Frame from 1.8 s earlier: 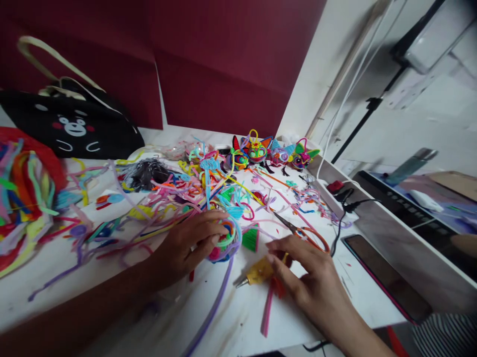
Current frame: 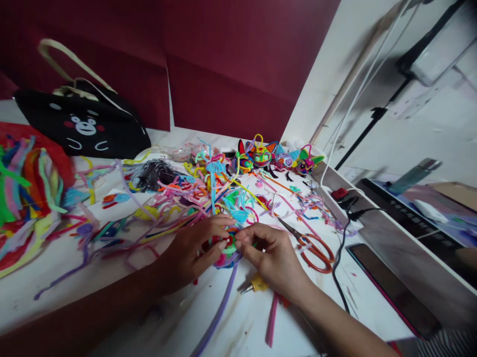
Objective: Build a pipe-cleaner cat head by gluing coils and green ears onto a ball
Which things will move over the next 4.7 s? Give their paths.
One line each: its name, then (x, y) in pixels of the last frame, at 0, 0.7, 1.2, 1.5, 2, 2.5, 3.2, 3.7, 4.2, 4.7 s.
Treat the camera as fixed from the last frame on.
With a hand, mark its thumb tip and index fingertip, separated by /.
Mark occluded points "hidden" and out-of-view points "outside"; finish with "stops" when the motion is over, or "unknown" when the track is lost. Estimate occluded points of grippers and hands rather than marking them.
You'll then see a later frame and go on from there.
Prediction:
multicolored pipe-cleaner ball: (226, 246) (228, 248) (227, 248) (226, 248) (224, 249) (225, 249) (225, 248) (226, 250) (219, 258) (219, 252)
left hand: (222, 242)/(230, 240) (220, 250)/(231, 249) (220, 249)/(231, 250) (220, 249)/(233, 232) (218, 247)/(235, 232) (216, 246)/(235, 234) (223, 238)/(231, 236) (223, 241)/(227, 223) (208, 298)/(217, 229) (212, 279)/(222, 227)
right hand: (237, 244)/(235, 246) (241, 250)/(238, 240) (238, 251)/(235, 237) (240, 249)/(234, 241) (239, 248)/(232, 239) (243, 258)/(232, 243) (251, 266)/(241, 243) (231, 275)/(240, 233) (229, 287)/(240, 238) (268, 306)/(271, 269)

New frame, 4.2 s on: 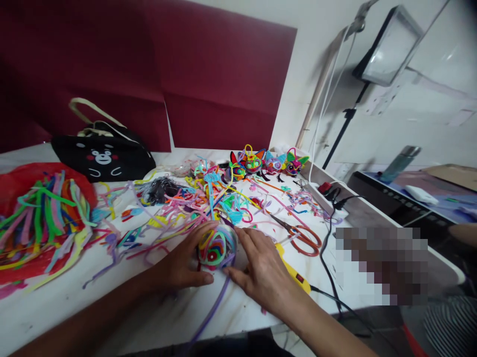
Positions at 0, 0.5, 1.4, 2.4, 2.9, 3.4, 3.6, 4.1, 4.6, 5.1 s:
multicolored pipe-cleaner ball: (218, 248) (218, 245) (222, 239) (216, 240) (218, 241) (222, 241) (222, 241) (221, 242) (221, 239) (224, 239)
yellow hot glue gun: (286, 264) (286, 264) (286, 264) (286, 264) (286, 264) (286, 264) (286, 264) (286, 264) (286, 264) (269, 259)
left hand: (211, 279)/(215, 226) (215, 268)/(220, 225) (224, 257)/(222, 217) (211, 269)/(211, 212) (209, 272)/(213, 221) (217, 268)/(217, 220) (218, 264)/(218, 220) (218, 262)/(219, 221) (217, 262)/(216, 219) (223, 258)/(230, 228)
right hand: (227, 269)/(232, 230) (258, 281)/(257, 250) (277, 299)/(273, 277) (280, 289)/(275, 285) unknown

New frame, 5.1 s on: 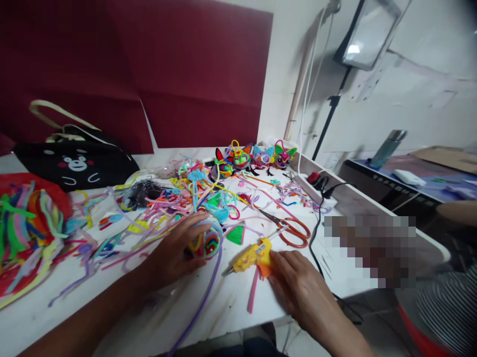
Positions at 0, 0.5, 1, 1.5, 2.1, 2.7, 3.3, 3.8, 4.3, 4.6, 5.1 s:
yellow hot glue gun: (256, 256) (259, 254) (264, 229) (262, 243) (256, 251) (253, 248) (254, 252) (255, 262) (275, 250) (254, 265) (257, 256)
left hand: (204, 259)/(210, 228) (205, 245)/(217, 226) (199, 249)/(209, 229) (194, 247)/(204, 235) (194, 247)/(208, 242) (195, 248)/(206, 246) (196, 247)/(205, 245) (195, 249)/(209, 240) (195, 251)/(212, 241) (195, 250)/(204, 231) (202, 264)/(199, 217)
right hand: (273, 274)/(266, 259) (278, 267)/(276, 265) (274, 253)/(273, 243) (259, 259)/(263, 265) (249, 268)/(259, 286) (247, 265)/(250, 269) (247, 269)/(254, 285) (254, 284)/(255, 267) (270, 271)/(273, 275) (254, 283)/(261, 289) (258, 268)/(280, 279)

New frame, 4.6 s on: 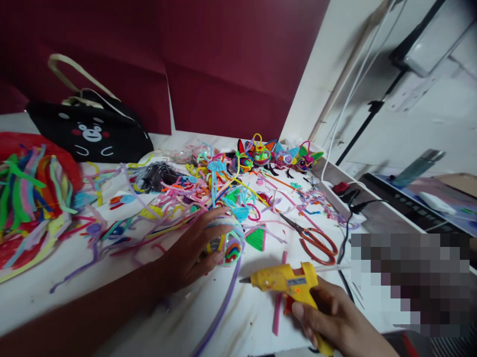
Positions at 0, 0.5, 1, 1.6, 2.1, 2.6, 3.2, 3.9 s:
multicolored pipe-cleaner ball: (225, 241) (221, 244) (216, 235) (211, 228) (215, 228) (234, 220) (225, 215) (222, 215)
yellow hot glue gun: (289, 281) (284, 268) (274, 264) (250, 288) stops
left hand: (218, 251)/(234, 231) (224, 268)/(224, 213) (218, 263)/(220, 202) (208, 238)/(213, 196) (214, 247)/(213, 192) (183, 198)/(210, 191) (199, 216)/(207, 203) (205, 223)/(213, 200)
right hand: (290, 304)/(288, 307) (284, 281)/(305, 297) (292, 278)/(293, 272) (266, 290)/(266, 270) (210, 256)/(234, 207) (240, 240)/(242, 212) (239, 228)/(235, 210) (218, 225)/(232, 208)

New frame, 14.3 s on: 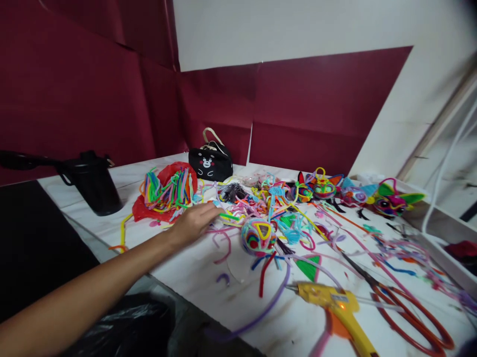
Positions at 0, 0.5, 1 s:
long green pipe cleaner: (216, 213) (233, 280) (230, 290)
left hand: (215, 217)/(224, 216) outside/(294, 346) outside

